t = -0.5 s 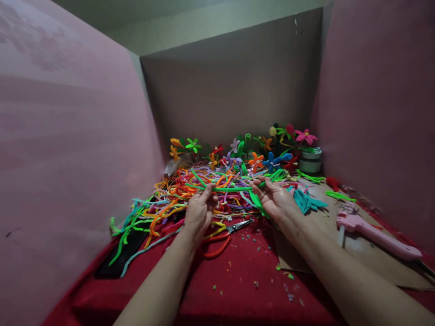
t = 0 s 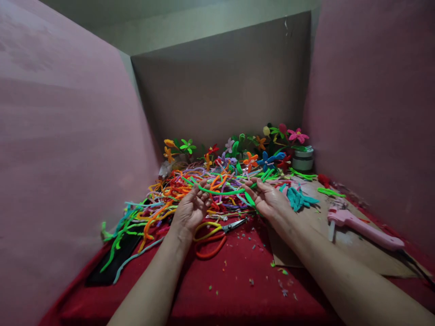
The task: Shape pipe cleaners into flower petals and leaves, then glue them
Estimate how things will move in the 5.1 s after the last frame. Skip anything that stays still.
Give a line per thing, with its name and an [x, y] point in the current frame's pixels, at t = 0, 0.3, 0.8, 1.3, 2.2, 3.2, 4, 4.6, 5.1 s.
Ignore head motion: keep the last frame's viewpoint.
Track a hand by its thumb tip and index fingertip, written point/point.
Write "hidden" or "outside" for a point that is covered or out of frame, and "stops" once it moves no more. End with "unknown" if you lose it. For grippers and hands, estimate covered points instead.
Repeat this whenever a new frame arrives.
pair of bright green pipe cleaners: [228, 193] [224, 186] [229, 185] [229, 185] [234, 186] [242, 189] [250, 182] [261, 173] [244, 182]
left hand: [199, 186]/[201, 186] [189, 184]/[190, 182] [196, 185]/[195, 183] [195, 187]/[193, 187] [196, 192]/[192, 191] [224, 202]/[228, 203] [237, 197]/[242, 197] [205, 180]/[205, 182] [240, 192]/[242, 190]
right hand: [256, 181]/[258, 179] [258, 182]/[260, 179] [262, 176]/[263, 174] [263, 175]/[262, 172] [267, 170]/[266, 175] [265, 169]/[265, 172] [241, 187]/[239, 188] [271, 168]/[273, 168] [253, 178]/[255, 175]

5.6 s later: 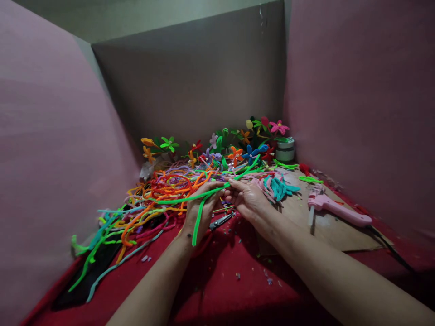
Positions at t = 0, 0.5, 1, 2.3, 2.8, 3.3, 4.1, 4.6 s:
pair of bright green pipe cleaners: [221, 188] [223, 193] [223, 182] [219, 192] [211, 190] [210, 188] [219, 187] [224, 190]
left hand: [225, 192]/[226, 185] [220, 193]/[223, 191] [215, 188]/[212, 187] [220, 197]/[220, 193] [209, 192]/[207, 193] [209, 192]/[207, 195] [214, 204]/[216, 208] [221, 209]/[226, 207]
right hand: [229, 180]/[229, 179] [223, 185]/[223, 186] [224, 185]/[224, 180] [224, 196]/[215, 185] [216, 199]/[211, 191] [221, 191]/[217, 192] [214, 194]/[211, 195] [221, 184]/[218, 191]

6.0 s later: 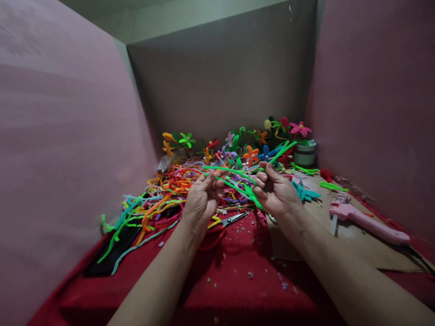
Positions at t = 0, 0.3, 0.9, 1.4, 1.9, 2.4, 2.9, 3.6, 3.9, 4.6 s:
pair of bright green pipe cleaners: [257, 181] [249, 185] [254, 170] [248, 170] [242, 179] [226, 188] [228, 206] [214, 182] [210, 187] [229, 198]
left hand: [214, 173]/[213, 176] [208, 172]/[206, 174] [197, 172]/[198, 171] [199, 178]/[198, 179] [186, 167]/[178, 168] [145, 147]/[135, 145] [181, 146]/[177, 146] [217, 174]/[213, 185] [211, 178]/[205, 187] [227, 190]/[220, 197]
right hand: [266, 163]/[263, 164] [260, 168]/[257, 169] [270, 162]/[271, 161] [268, 162]/[270, 164] [274, 168]/[280, 173] [350, 182]/[330, 181] [228, 210]/[224, 215] [225, 210]/[229, 214] [228, 217]/[228, 223] [229, 200]/[228, 201]

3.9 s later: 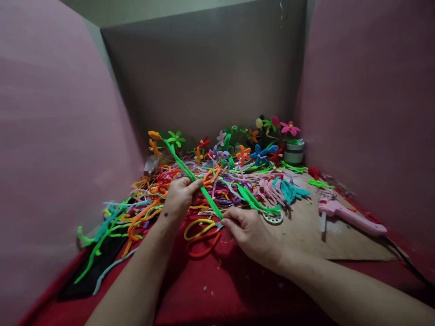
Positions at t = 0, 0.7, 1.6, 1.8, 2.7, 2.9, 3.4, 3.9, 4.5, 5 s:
pair of bright green pipe cleaners: [204, 191] [224, 201] [226, 201] [229, 200] [226, 204] [225, 208] [222, 209] [228, 200] [224, 207] [221, 204]
left hand: [204, 181]/[198, 190] [222, 193]/[215, 201] [225, 194]/[221, 203] [228, 201]/[230, 201] [225, 205]/[226, 211] [223, 209]/[221, 215] [224, 210]/[215, 213] [223, 203]/[224, 190] [224, 206]/[221, 212] [221, 202]/[219, 207]
right hand: [223, 221]/[224, 228] [224, 203]/[223, 204] [228, 204]/[225, 206] [231, 202]/[229, 202] [230, 209]/[230, 210] [228, 212]/[230, 214] [228, 214]/[229, 223] [229, 202]/[232, 210] [227, 210]/[231, 217] [224, 209]/[227, 219]

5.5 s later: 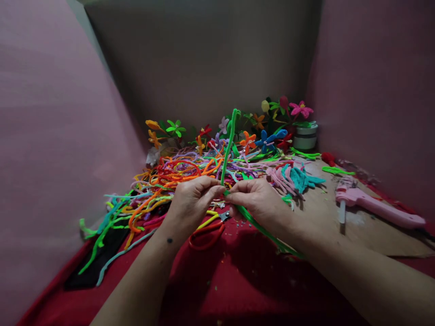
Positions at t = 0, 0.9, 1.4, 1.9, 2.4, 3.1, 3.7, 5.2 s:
pair of bright green pipe cleaners: [225, 192] [197, 186] [213, 207] [221, 231] [230, 223] [239, 219] [235, 223] [229, 208]
left hand: [224, 189]/[224, 194] [194, 176]/[187, 188] [212, 195]/[203, 204] [222, 206]/[218, 210] [223, 195]/[219, 196] [224, 193]/[220, 196] [219, 187]/[214, 189] [219, 182]/[217, 187]
right hand: [226, 197]/[231, 208] [225, 217]/[225, 220] [227, 197]/[213, 186] [227, 197]/[225, 201] [226, 200]/[223, 209] [225, 201]/[225, 213] [220, 197]/[216, 204] [223, 210]/[223, 215]

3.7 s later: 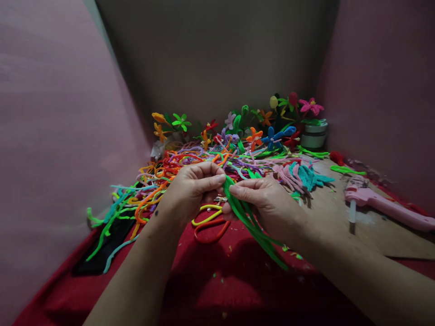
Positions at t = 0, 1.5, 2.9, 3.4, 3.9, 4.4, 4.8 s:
pair of bright green pipe cleaners: [245, 216] [237, 201] [226, 195] [231, 193] [232, 191] [232, 188] [231, 188]
left hand: [229, 179]/[223, 181] [228, 174]/[225, 180] [214, 171]/[205, 175] [224, 176]/[213, 185] [229, 178]/[224, 187] [231, 176]/[220, 188] [232, 176]/[219, 184]
right hand: [230, 189]/[225, 196] [230, 204]/[231, 209] [230, 211]/[234, 217] [232, 206]/[233, 212] [232, 203]/[232, 207] [233, 198]/[233, 203] [236, 199]/[233, 204]

